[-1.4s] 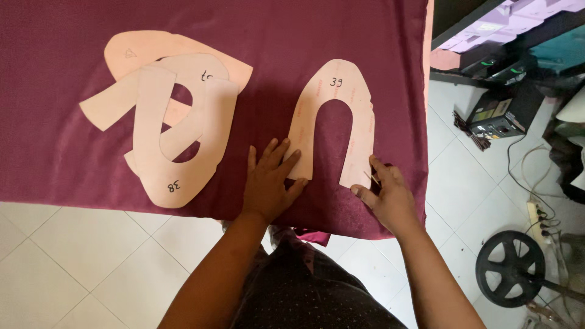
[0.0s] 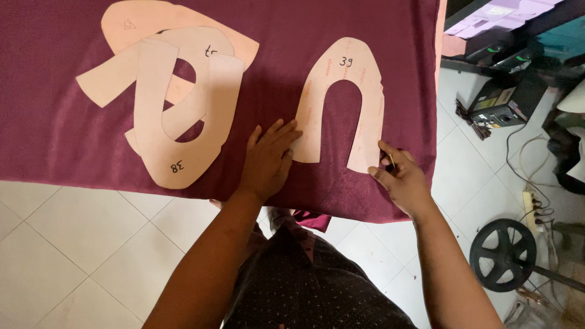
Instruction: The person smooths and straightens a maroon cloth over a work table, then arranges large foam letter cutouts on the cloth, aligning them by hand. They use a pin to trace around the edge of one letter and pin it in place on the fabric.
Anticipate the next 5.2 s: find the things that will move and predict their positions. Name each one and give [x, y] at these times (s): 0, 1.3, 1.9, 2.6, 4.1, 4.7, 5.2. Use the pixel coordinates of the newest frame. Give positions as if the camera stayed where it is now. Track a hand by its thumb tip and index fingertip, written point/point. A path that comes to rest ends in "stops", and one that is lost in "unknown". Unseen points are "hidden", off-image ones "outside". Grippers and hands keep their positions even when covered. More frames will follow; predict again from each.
thin tracing pin: [390, 159] [386, 151] [383, 153] [380, 154] [374, 151] [307, 138] [291, 146]
left hand: [289, 152]/[299, 133] [297, 163]/[300, 135] [320, 163]/[307, 141] [318, 162]/[310, 138] [347, 156]/[339, 126] [361, 165]/[345, 136] [361, 169]/[346, 139]
right hand: [369, 172]/[379, 146] [366, 156]/[387, 152] [364, 159]/[384, 154] [361, 162]/[385, 150] [365, 149]/[370, 131] [312, 129]/[312, 133] [293, 141]/[295, 140]

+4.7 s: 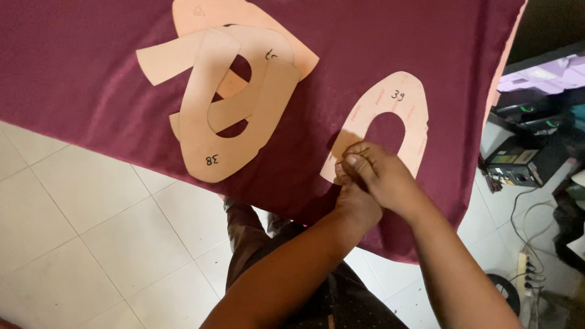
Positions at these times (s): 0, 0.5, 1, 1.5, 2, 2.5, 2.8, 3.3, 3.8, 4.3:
thin tracing pin: [344, 163] [325, 165] [326, 165] [338, 143] [367, 94] [381, 77] [390, 71] [410, 67] [407, 69] [427, 75]
left hand: [386, 199]/[376, 166] [385, 203]/[376, 169] [382, 206]/[375, 171] [380, 205]/[374, 166] [366, 174]/[374, 131] [360, 186]/[386, 126] [360, 181]/[400, 124] [370, 169]/[397, 117] [371, 171]/[400, 115] [361, 168]/[398, 118]
right hand: [353, 156]/[349, 158] [329, 161]/[329, 160] [333, 167]/[330, 164] [342, 143]/[342, 142] [367, 94]/[368, 97] [383, 75]/[387, 77] [391, 70]/[393, 72] [406, 68]/[408, 67] [407, 70]/[406, 68] [426, 72]/[426, 71]

